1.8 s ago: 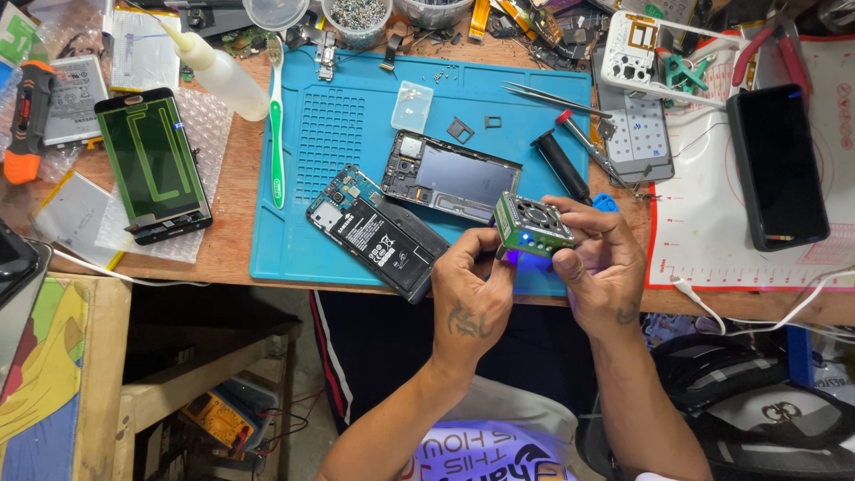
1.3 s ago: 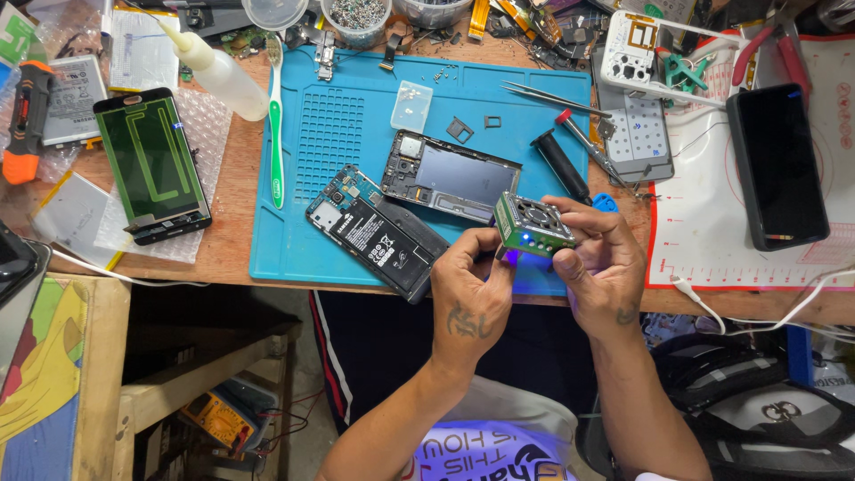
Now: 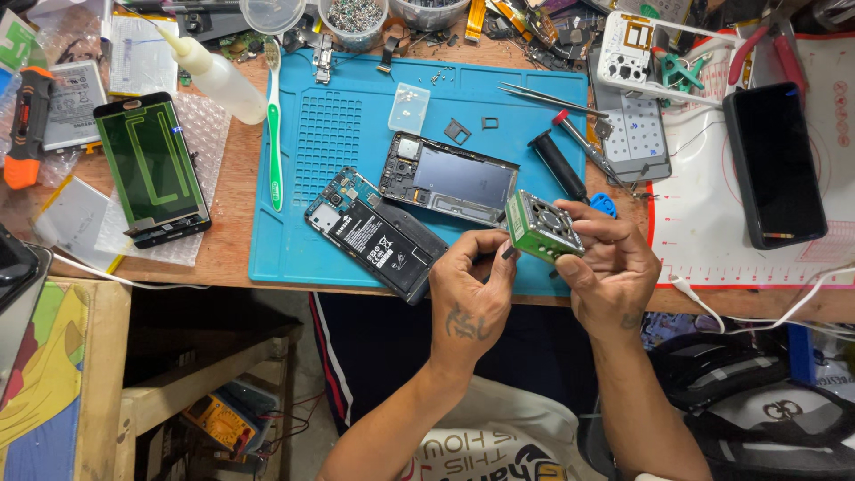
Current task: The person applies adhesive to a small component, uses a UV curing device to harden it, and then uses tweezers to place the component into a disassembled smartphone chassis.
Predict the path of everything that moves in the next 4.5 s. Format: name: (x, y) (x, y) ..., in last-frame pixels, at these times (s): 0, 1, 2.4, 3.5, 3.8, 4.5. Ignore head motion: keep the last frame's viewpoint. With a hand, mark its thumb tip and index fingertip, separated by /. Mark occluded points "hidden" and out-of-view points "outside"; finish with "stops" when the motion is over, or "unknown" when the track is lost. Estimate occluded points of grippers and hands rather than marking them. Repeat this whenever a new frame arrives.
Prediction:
green UV curing lamp with fan: (542, 226) (524, 62) stops
left hand: (515, 244)/(519, 242) (511, 263)/(514, 258) (512, 261)/(513, 256) stops
right hand: (567, 261)/(580, 227) (521, 95)/(552, 63) (521, 273)/(532, 242) (518, 263)/(525, 247) stops

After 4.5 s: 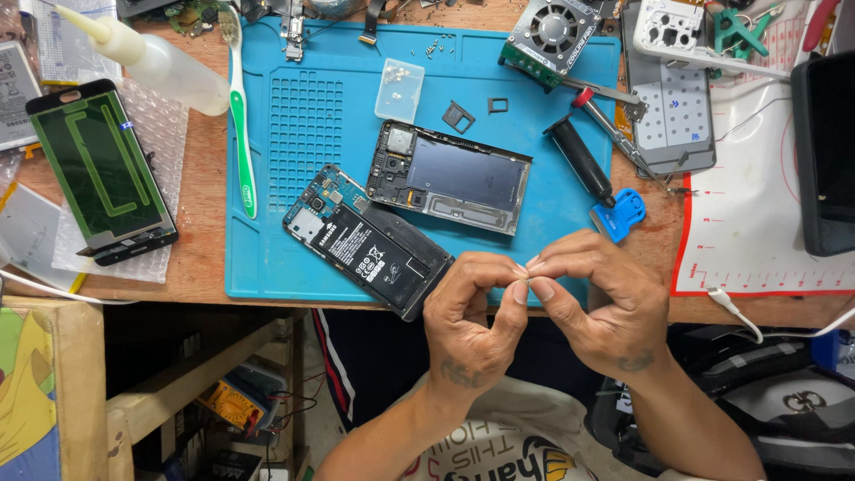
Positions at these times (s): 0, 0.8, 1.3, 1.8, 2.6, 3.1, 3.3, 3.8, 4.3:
green UV curing lamp with fan: (550, 36) (550, 36) (550, 36) (543, 38) (554, 253) (553, 258) stops
right hand: (535, 284)/(539, 271) (542, 282)/(539, 273) (570, 216)/(592, 180) (533, 90)/(564, 10) (583, 283)/(568, 218) (590, 285)/(562, 222) stops

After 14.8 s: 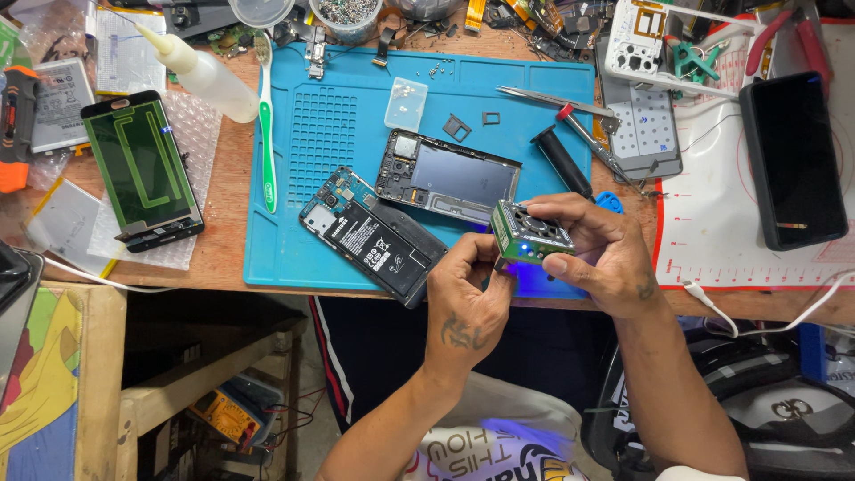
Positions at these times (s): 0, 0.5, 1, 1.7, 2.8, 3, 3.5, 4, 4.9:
green UV curing lamp with fan: (532, 232) (529, 234) (531, 235) (529, 28) (519, 43) stops
tiny dark phone component: (502, 263) (502, 265) (503, 266) (521, 257) (524, 280) (518, 278) stops
left hand: (517, 258)/(517, 252) (517, 258)/(517, 253) (515, 258)/(518, 253) (512, 257)/(514, 257) (516, 275)/(513, 270) stops
right hand: (550, 266)/(537, 212) (550, 264)/(536, 214) (550, 266)/(537, 214) (515, 72)/(545, 6) (534, 289)/(526, 277) (530, 283)/(522, 279) (546, 276)/(522, 281) (535, 283)/(522, 284) (528, 281)/(521, 286)

